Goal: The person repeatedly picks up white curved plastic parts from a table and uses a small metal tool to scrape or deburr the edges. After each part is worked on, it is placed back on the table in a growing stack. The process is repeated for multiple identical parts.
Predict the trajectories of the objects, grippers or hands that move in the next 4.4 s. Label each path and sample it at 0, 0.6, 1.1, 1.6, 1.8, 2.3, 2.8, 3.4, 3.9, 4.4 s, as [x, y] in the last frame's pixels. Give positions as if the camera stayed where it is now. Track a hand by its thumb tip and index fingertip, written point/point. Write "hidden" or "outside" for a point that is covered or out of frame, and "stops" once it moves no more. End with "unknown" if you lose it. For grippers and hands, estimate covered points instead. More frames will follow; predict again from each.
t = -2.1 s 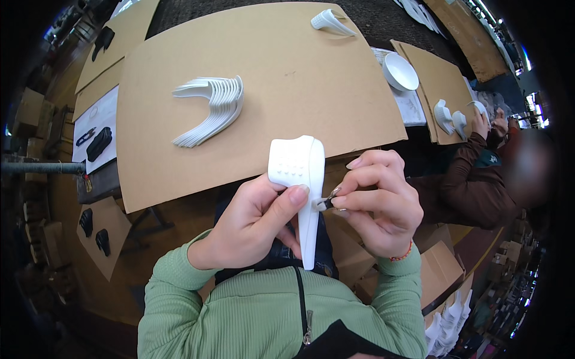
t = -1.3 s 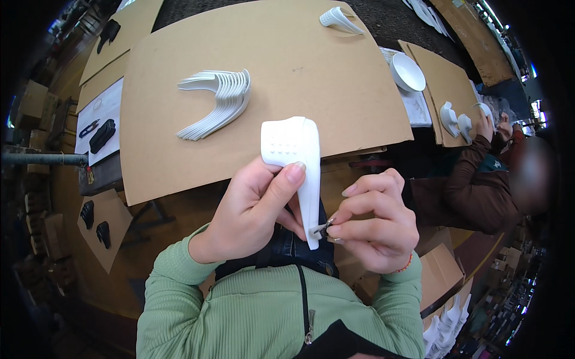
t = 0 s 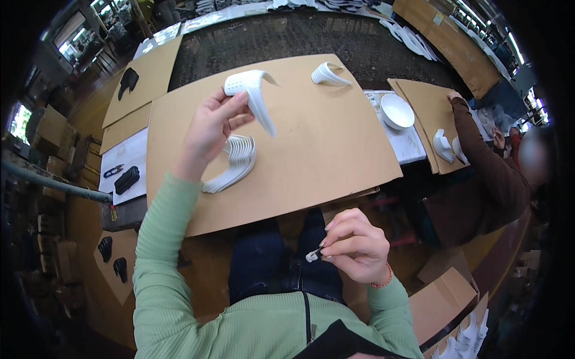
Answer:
black binder clip with white pad: [314, 255] [324, 236] [341, 232] [353, 225] [350, 223] [407, 121] [393, 109] [397, 113] [405, 113] [389, 166]
white curved plastic heel part: [252, 90] [230, 102] [290, 83] [310, 78] stops
white curved plastic heel part: hidden hidden hidden hidden hidden hidden [219, 163] [204, 166] [178, 144] [302, 200]
left hand: [240, 95]/[248, 88] [219, 118]/[213, 102] [279, 96]/[278, 81] [300, 90]/[297, 77] [300, 90]/[296, 75] [234, 143]/[228, 118] [225, 155]/[221, 137] [191, 160]/[202, 151] [174, 154]/[170, 134] [295, 221]/[303, 191]
right hand: [322, 255]/[325, 252] [330, 236]/[337, 233] [346, 235]/[353, 232] [358, 228]/[363, 224] [356, 225]/[361, 221] [410, 122]/[411, 122] [399, 119]/[398, 119] [394, 119]/[394, 120] [408, 111]/[407, 112] [395, 175]/[399, 166]

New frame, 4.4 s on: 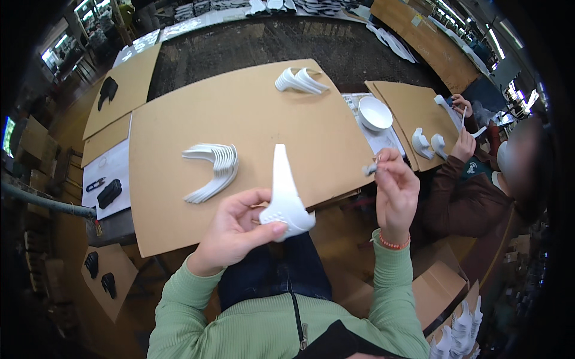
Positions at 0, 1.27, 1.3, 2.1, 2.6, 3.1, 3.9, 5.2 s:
black binder clip with white pad: [370, 169] [321, 261] [321, 261] [317, 253] [318, 242] [320, 230] [349, 203] [310, 222]
white curved plastic heel part: [287, 206] [301, 250] [301, 250] [300, 249] [301, 255] [304, 269] [303, 259] [293, 228]
left hand: [281, 228]/[288, 198] [299, 269]/[305, 205] [299, 269]/[305, 205] [297, 274]/[298, 198] [298, 274]/[298, 199] [297, 287]/[305, 209] [293, 279]/[311, 233] [295, 248]/[306, 239]
right hand: [376, 177]/[380, 168] [324, 266]/[326, 265] [324, 266]/[325, 265] [323, 259]/[322, 258] [321, 249]/[324, 248] [322, 239]/[326, 237] [349, 211]/[355, 204] [318, 229]/[321, 221]

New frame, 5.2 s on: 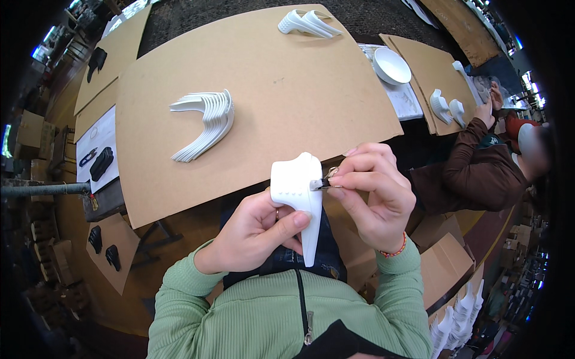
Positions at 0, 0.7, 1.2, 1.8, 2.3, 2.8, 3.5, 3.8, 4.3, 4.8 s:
black binder clip with white pad: [322, 183] [321, 194] [319, 208] [315, 226] [316, 252] [333, 173] [317, 214] [318, 199] [326, 186] [347, 183]
white curved plastic heel part: [300, 188] [300, 187] [294, 179] [287, 172] [281, 167] [301, 176] [222, 43] [195, 47] [188, 67] [267, 32]
left hand: [303, 215]/[316, 204] [301, 209]/[316, 206] [296, 197]/[313, 198] unknown
right hand: [330, 191]/[336, 183] [332, 202]/[336, 194] [332, 214]/[334, 207] [332, 232]/[332, 226] [328, 254]/[329, 253] [334, 183]/[346, 174] [323, 214]/[329, 212] [326, 199]/[333, 197] [333, 189]/[339, 184] [353, 188]/[361, 183]

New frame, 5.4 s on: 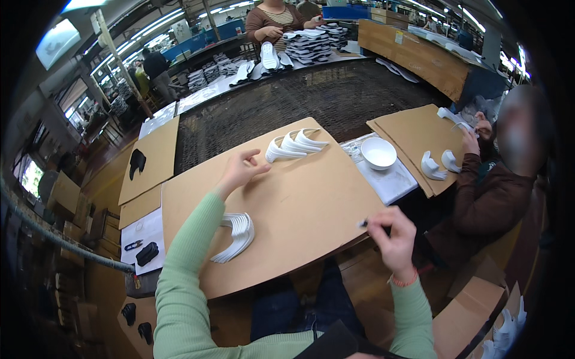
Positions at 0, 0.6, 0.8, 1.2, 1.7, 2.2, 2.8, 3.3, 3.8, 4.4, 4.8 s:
black binder clip with white pad: [364, 223] [384, 155] [383, 155] [380, 155] [395, 147] [326, 290] [318, 300] [317, 300] [316, 296] [318, 284] [320, 275]
white curved plastic heel part: hidden [226, 235] [223, 237] [198, 236] [247, 249] [303, 287] [303, 293] [303, 294] [303, 295] [306, 301] [308, 309]
left hand: [268, 168]/[258, 152] [234, 225]/[228, 210] [226, 228]/[227, 214] [192, 240]/[191, 230] [244, 273]/[245, 246] [298, 299]/[307, 255] [295, 305]/[306, 260] [299, 309]/[305, 256] [299, 312]/[300, 251] [299, 317]/[303, 255] [297, 325]/[307, 259]
right hand: [371, 226]/[374, 223] [383, 158]/[383, 155] [383, 159]/[382, 156] [382, 160]/[382, 158] [399, 148]/[398, 146] [332, 295]/[332, 286] [325, 305]/[321, 301] [325, 303]/[319, 303] [324, 301]/[319, 297] [325, 289]/[324, 286] [325, 281]/[324, 279]

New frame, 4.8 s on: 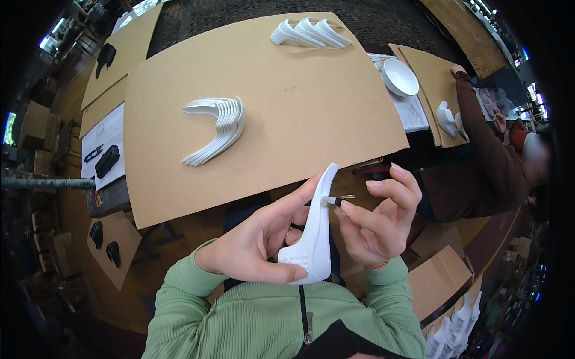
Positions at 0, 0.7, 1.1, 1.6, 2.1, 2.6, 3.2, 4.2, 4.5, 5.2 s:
black binder clip with white pad: [334, 201] [343, 170] [366, 198] [331, 194] [328, 196] [324, 204] [321, 220] [319, 262] [343, 178] [303, 243]
white curved plastic heel part: [311, 245] [311, 249] [308, 203] [311, 197] [309, 193] [306, 188] [300, 178] [292, 169] [309, 187] [228, 75]
left hand: [300, 270]/[318, 175] [294, 278]/[322, 190] [288, 218]/[306, 203] [306, 220]/[319, 205] [307, 213]/[319, 210] [303, 206]/[316, 206] [299, 196]/[313, 199] [285, 187]/[302, 184] [292, 205]/[314, 203] [211, 93]/[228, 78]
right hand: [337, 210]/[343, 209] [349, 181]/[359, 177] [366, 204]/[377, 195] [341, 200]/[347, 192] [337, 203]/[344, 196] [336, 211]/[340, 205] [335, 228]/[337, 222] [334, 255]/[339, 252] [344, 189]/[356, 184] [313, 243]/[315, 240]

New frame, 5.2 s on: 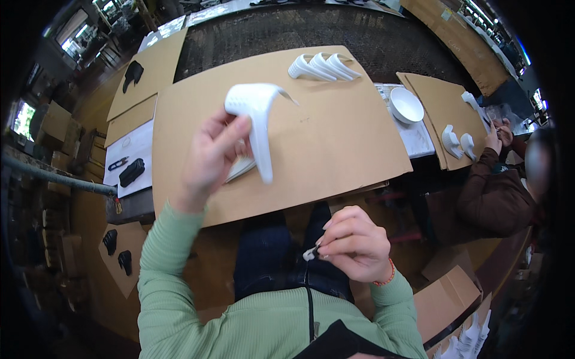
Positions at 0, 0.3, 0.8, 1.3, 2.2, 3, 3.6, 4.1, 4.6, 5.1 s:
black binder clip with white pad: [312, 253] [321, 229] [330, 219] [350, 213] [409, 111] [423, 105] [335, 241] [331, 248] [330, 248] [330, 238]
white curved plastic heel part: [255, 108] [231, 82] [238, 90] [285, 71] stops
white curved plastic heel part: hidden hidden hidden hidden [226, 155] [249, 168] [309, 225] [310, 233] [311, 235] [311, 237]
left hand: [239, 121]/[253, 109] [229, 86]/[233, 83] [233, 104]/[226, 90] [282, 86]/[275, 74] [227, 141]/[231, 128] [250, 196]/[250, 158] [310, 244]/[320, 189] [309, 255]/[321, 194] [311, 262]/[317, 188] [312, 258]/[313, 180]
right hand: [322, 254]/[323, 251] [329, 230]/[334, 226] [339, 221]/[342, 217] [358, 215]/[361, 212] [409, 112]/[408, 110] [428, 106]/[427, 104] [339, 249]/[343, 239] [336, 255]/[337, 251] [335, 253]/[336, 250] [337, 246]/[338, 243]

